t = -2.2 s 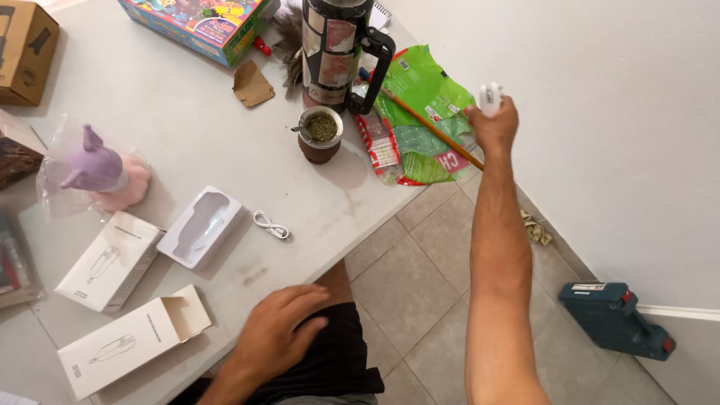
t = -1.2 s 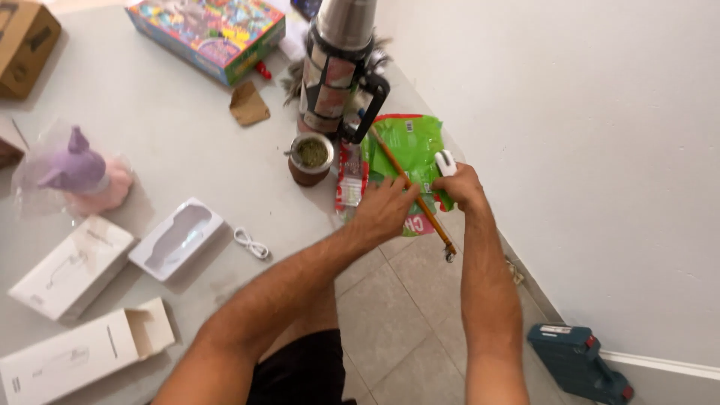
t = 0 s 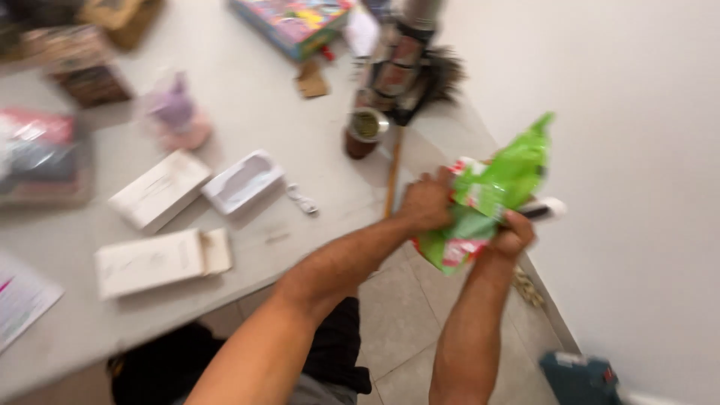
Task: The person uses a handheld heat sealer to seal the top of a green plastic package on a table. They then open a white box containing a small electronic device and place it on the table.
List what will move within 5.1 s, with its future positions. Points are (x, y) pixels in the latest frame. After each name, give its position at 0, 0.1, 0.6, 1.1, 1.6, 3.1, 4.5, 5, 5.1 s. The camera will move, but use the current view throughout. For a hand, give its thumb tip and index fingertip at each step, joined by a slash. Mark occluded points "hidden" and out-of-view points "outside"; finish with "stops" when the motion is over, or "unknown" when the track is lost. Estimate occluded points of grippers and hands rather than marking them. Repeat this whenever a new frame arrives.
green plastic wrapper: (489, 200) (483, 200) (192, 235) (154, 242) (135, 241) (186, 250) (178, 258) stops
white handheld heat sealer: (540, 210) (546, 229) (287, 227) (255, 223) (251, 231) (286, 202) (268, 207) (257, 185) (244, 189)
left hand: (449, 210)/(445, 179) (440, 218)/(438, 175) (120, 291)/(63, 231) (85, 285)/(25, 241) (196, 254)/(205, 199) (226, 206)/(227, 202) (213, 198)/(218, 195) (218, 196)/(220, 197) (219, 194)/(220, 196)
right hand: (508, 213)/(515, 184) (474, 235)/(484, 202) (258, 255)/(275, 240) (225, 253)/(243, 230) (221, 260)/(243, 224) (290, 203)/(282, 194) (243, 224)/(257, 210) (241, 199)/(255, 176) (231, 205)/(239, 174)

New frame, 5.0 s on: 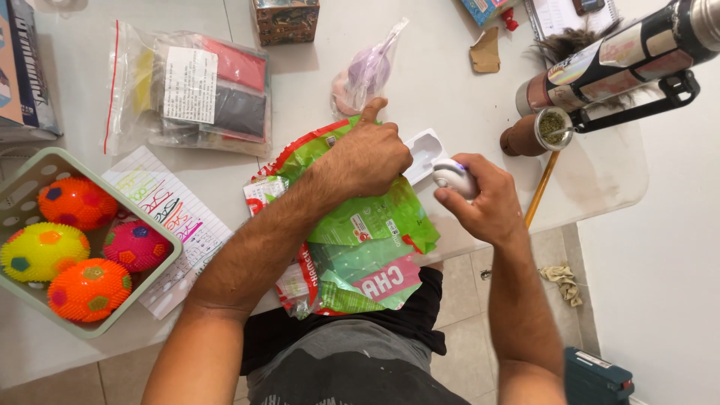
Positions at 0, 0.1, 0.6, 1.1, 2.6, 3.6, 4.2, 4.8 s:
white handheld heat sealer: (453, 178) (438, 179) (418, 186) (420, 187) (413, 189) (416, 201) (420, 209) (424, 218)
right hand: (434, 190)/(449, 165) (421, 192)/(433, 160) (405, 202)/(418, 172) (406, 201)/(413, 173) (401, 196)/(410, 188) (405, 208)/(419, 201) (408, 215)/(421, 208) (415, 225)/(425, 219)

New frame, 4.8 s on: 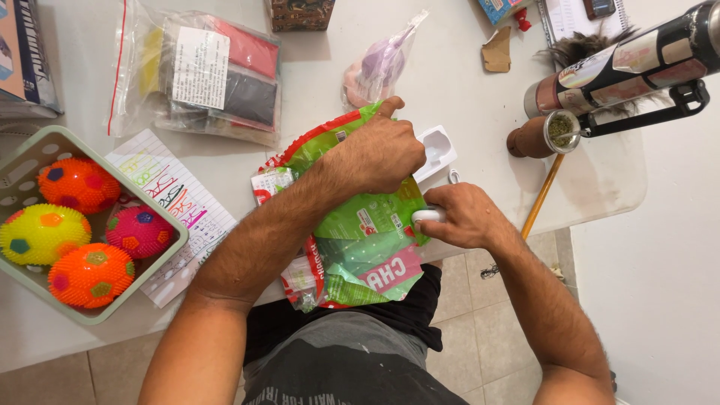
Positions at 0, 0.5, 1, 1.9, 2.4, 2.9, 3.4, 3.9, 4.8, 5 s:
white handheld heat sealer: (429, 216) (451, 234) (457, 209) (444, 173) (451, 174) (451, 182) (445, 190) (439, 187) (418, 191) (419, 192)
right hand: (420, 222)/(429, 217) (443, 261)/(438, 239) (427, 218)/(440, 205) (414, 187)/(426, 173) (417, 187)/(432, 172) (416, 192)/(431, 179) (417, 202)/(429, 189) (427, 201)/(433, 165) (405, 203)/(425, 190) (406, 202)/(424, 191)

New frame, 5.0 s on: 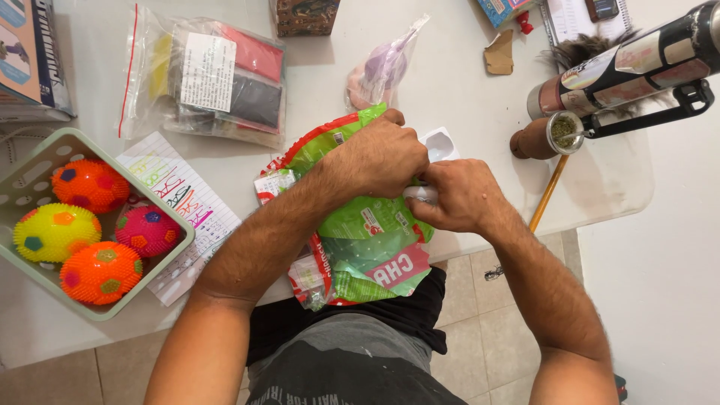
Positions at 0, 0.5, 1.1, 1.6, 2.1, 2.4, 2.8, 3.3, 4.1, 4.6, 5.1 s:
white handheld heat sealer: (422, 192) (423, 194) (422, 197) (423, 200) (423, 201) (423, 201) (423, 203) stops

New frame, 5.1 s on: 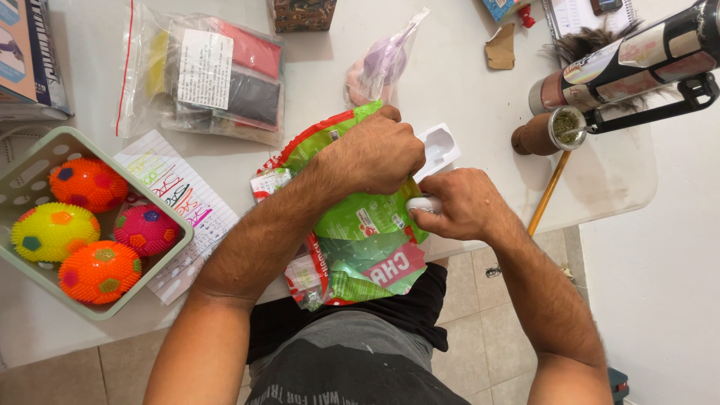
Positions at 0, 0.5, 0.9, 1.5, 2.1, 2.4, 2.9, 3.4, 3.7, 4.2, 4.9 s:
white handheld heat sealer: (424, 205) (425, 206) (425, 208) (425, 210) (426, 211) (425, 211) (426, 213) (426, 214) (427, 215) (427, 216) (471, 212)
left hand: (402, 173)/(402, 175) (402, 175)/(405, 175) (402, 176)/(405, 175) (399, 177)/(404, 174) (399, 174)/(403, 174) (399, 173)/(404, 172) (399, 172)/(402, 171) (398, 171)/(402, 171) (397, 170)/(400, 171) (395, 170)/(399, 171) (388, 165)/(395, 160)
right hand: (415, 211)/(427, 203) (415, 212)/(424, 203) (413, 214)/(424, 204) (414, 215)/(424, 204) (415, 216)/(426, 207) (414, 217)/(425, 207) (415, 219)/(426, 208) (416, 220)/(429, 211) (417, 221)/(428, 211) (417, 222)/(427, 211) (446, 235)/(450, 211)

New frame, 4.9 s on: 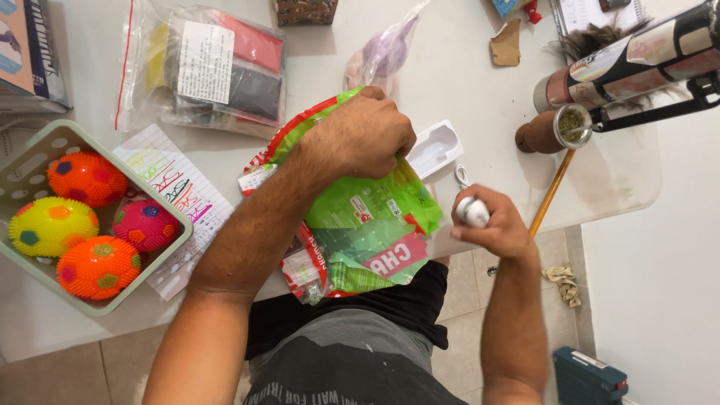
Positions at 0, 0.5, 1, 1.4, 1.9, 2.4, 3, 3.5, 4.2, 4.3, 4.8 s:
green plastic wrapper: (343, 205) (351, 203) (382, 208) (422, 217) (426, 224) (377, 210) (358, 199) (373, 196) stops
white handheld heat sealer: (472, 211) (477, 200) (482, 200) (522, 232) (527, 242) (498, 188) (508, 180) (508, 180) (491, 180) (492, 180) (500, 166)
left hand: (389, 164)/(396, 158) (394, 172)/(404, 146) (419, 127)/(423, 118) (471, 145)/(452, 162) (470, 158)/(458, 183) (403, 155)/(410, 148) (384, 155)/(400, 148) (394, 140)/(404, 133) stops
right hand: (447, 234)/(451, 210) (455, 202)/(462, 189) (468, 210)/(471, 182) (491, 223)/(513, 214) (494, 228)/(519, 222) (478, 188)/(506, 178) (493, 195)/(527, 190) (437, 216)/(467, 186) (483, 181)/(503, 167) (480, 184)/(507, 167) (467, 199)/(492, 170)

